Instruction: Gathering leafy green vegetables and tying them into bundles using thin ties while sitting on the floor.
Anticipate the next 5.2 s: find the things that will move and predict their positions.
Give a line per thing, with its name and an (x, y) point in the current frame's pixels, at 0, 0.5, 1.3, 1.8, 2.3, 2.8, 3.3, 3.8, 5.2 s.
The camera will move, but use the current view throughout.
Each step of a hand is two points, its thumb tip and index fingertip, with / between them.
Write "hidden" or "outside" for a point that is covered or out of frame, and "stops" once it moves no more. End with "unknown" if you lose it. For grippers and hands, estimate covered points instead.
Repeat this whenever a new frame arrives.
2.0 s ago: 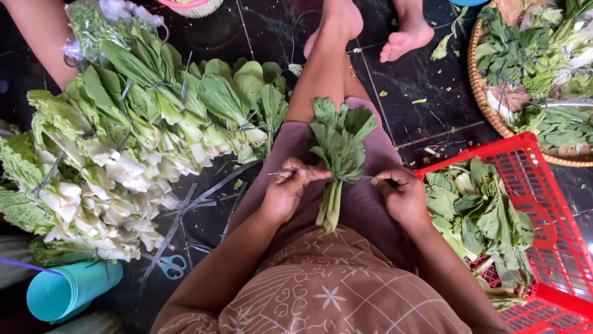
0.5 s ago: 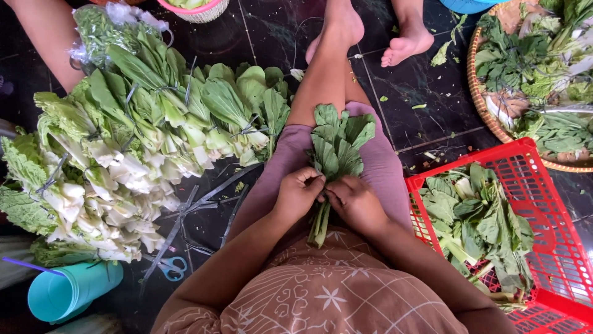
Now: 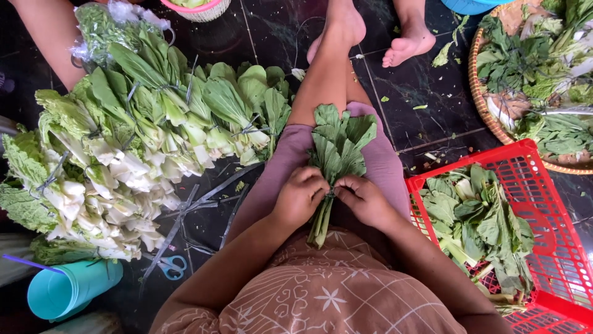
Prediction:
bunch of leafy greens: (335, 162) (335, 162) (257, 90) (247, 104) stops
thin gray tie: hidden hidden hidden hidden hidden hidden (479, 75) (390, 172) (342, 198)
left hand: (324, 188)/(325, 188) (319, 189)/(317, 192) (237, 112)/(240, 115) (268, 139)/(256, 127) (334, 154)/(331, 141) (334, 154)/(330, 143) (349, 146)/(341, 111) (353, 178)/(359, 178) (318, 190)/(316, 178)
right hand: (335, 190)/(333, 187) (359, 189)/(357, 185) (375, 172)/(375, 164) (410, 144)/(413, 137) (480, 110)/(484, 109) (503, 96)/(506, 97) (497, 67)/(509, 50) (441, 155)/(443, 146) (372, 204)/(375, 200)

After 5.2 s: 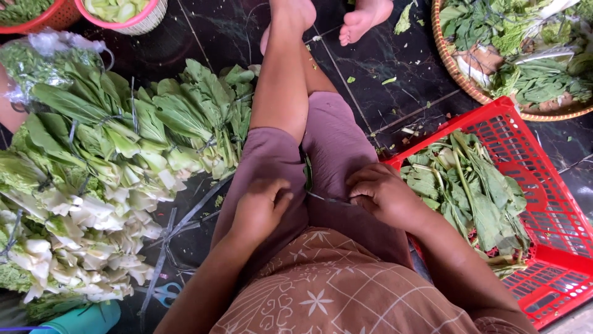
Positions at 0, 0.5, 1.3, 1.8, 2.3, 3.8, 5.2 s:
bunch of leafy greens: hidden hidden hidden hidden hidden (486, 205) (521, 216)
thin gray tie: (320, 197) (331, 196) (227, 157) (324, 191) hidden (319, 212) (319, 212)
thin gray tie: hidden hidden (422, 112) (372, 126) (320, 141) stops
left hand: (291, 195)/(288, 183) (329, 203)/(330, 183) (226, 166)/(226, 168) (320, 199)/(318, 200) (296, 226)/(298, 222) (281, 209)/(275, 184) (285, 201)/(280, 182)
right hand: (348, 200)/(350, 196) (334, 191)/(333, 196) (452, 99)/(451, 91) (333, 189)/(330, 192) (405, 190)/(395, 192) (486, 167)/(491, 161) (522, 186)/(529, 191)

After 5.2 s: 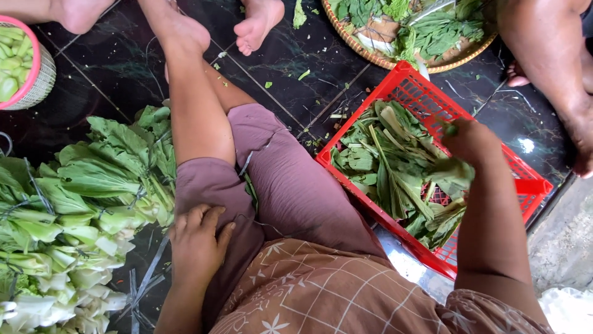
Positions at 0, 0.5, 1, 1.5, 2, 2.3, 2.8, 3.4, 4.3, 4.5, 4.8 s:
bunch of leafy greens: (452, 162) (416, 141) (475, 143) (373, 146) (251, 204) (259, 201) (274, 147) (232, 193) (232, 206) stops
thin gray tie: (269, 226) (269, 226) (269, 226) hidden hidden hidden hidden hidden hidden (230, 231) (254, 220)
left hand: (232, 226)/(221, 209) (232, 226)/(221, 209) (231, 226)/(221, 209) (230, 226)/(219, 209) (229, 227)/(222, 222) (226, 233)/(222, 224) (225, 235)/(222, 229) (223, 230)/(221, 226) (215, 251)/(217, 237) (207, 253)/(211, 239) (211, 247)/(212, 230)
right hand: (444, 135)/(452, 138) (402, 141)/(401, 142) (457, 128)/(463, 116) (358, 142)/(345, 115) (246, 249)/(231, 257) (251, 238)/(243, 240) (260, 156)/(259, 147) (234, 231)/(238, 225) (296, 232)/(290, 223) (296, 230)/(300, 225) (289, 202)/(286, 194)

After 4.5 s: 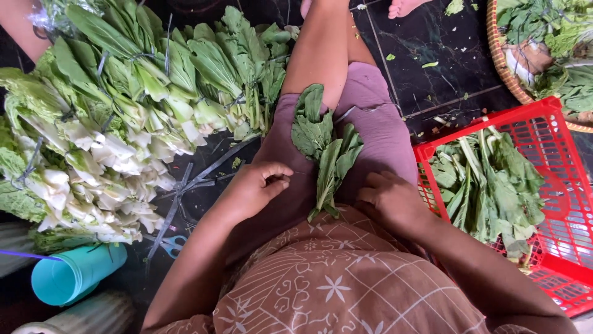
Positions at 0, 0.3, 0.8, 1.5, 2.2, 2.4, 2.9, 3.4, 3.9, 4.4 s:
thin gray tie: (310, 174) (334, 177) (335, 173) (343, 177) (342, 173) (344, 173) (342, 176) (344, 178) (337, 173) (341, 171)
left hand: (284, 183)/(292, 173) (289, 180)/(295, 166) (334, 171)/(334, 139) (337, 173)/(338, 167) (343, 172)/(344, 173) (339, 171)/(341, 166) (339, 168)/(339, 165) (343, 174)/(347, 177) (333, 169)/(336, 167) (332, 168)/(333, 169)
right hand: (363, 206)/(369, 203) (379, 177)/(379, 168) (338, 178)/(339, 174) (356, 185)/(359, 183) (346, 169)/(343, 158) (352, 172)/(354, 168) (351, 182)/(349, 176) (345, 180)/(346, 172) (344, 178)/(341, 175) (356, 172)/(358, 171)

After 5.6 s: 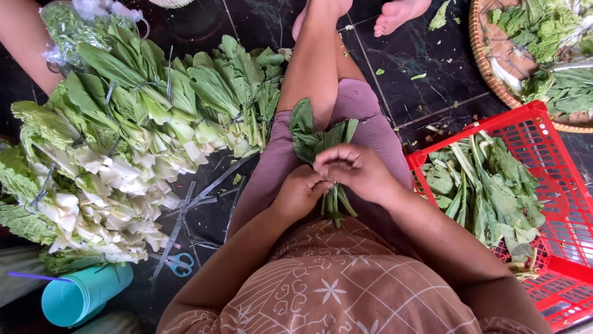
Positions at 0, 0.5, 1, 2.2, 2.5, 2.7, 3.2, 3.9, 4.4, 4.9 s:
bunch of leafy greens: (326, 162) (324, 159) (324, 158) (323, 158) (303, 137) (215, 80) (211, 89) (214, 94) stops
thin gray tie: (363, 120) (363, 120) (363, 120) (363, 120) (363, 120) (363, 120) (363, 120) (363, 120) (371, 71) (384, 134)
left hand: (333, 181)/(329, 183) (322, 169)/(322, 177) (319, 182)/(310, 162) (314, 182)/(314, 161) (275, 149)/(271, 141) (198, 117)/(190, 112) (216, 125)/(205, 114) (308, 131)/(312, 125) (314, 128)/(313, 120) (352, 159)/(352, 155)
right hand: (322, 175)/(314, 167) (328, 177)/(330, 172) (327, 178)/(330, 175) (343, 168)/(341, 165) (358, 162)/(355, 157) (357, 163)/(354, 159) (350, 163)/(349, 154) (449, 88)/(455, 92) (376, 114)/(374, 103) (377, 153)/(376, 149)

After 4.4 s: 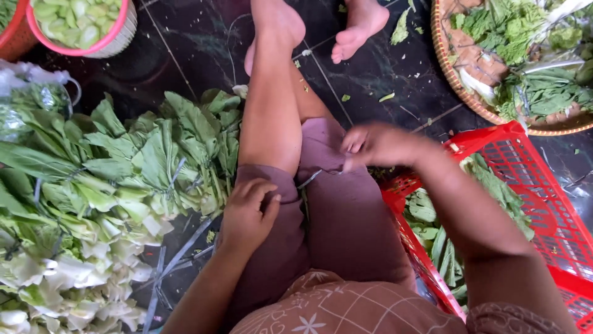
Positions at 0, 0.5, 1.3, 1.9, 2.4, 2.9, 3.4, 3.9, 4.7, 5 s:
bunch of broad-leaved greens: hidden hidden (479, 218) (515, 230) (493, 223) (492, 230) (501, 220) (447, 142) (248, 222) (251, 217)
thin gray tie: (320, 173) (335, 226) (260, 237) (260, 237) (260, 237) (260, 237) (252, 242) (255, 245) (251, 271) (260, 255)
left hand: (276, 194)/(274, 185) (322, 228)/(322, 221) (235, 274)/(236, 250) (226, 273)/(217, 237) (232, 274)/(224, 243) (241, 270)/(238, 252) (238, 265)/(240, 248) (245, 254)/(248, 247) (248, 275)/(242, 270) (273, 236)/(270, 234)
right hand: (343, 168)/(340, 152) (345, 233)/(344, 227) (436, 195)/(458, 177) (525, 185)/(518, 189) (437, 182)/(446, 177) (511, 208)/(503, 193) (529, 207)/(540, 186) (468, 180)/(491, 175) (267, 278)/(251, 275) (275, 263)/(263, 262)

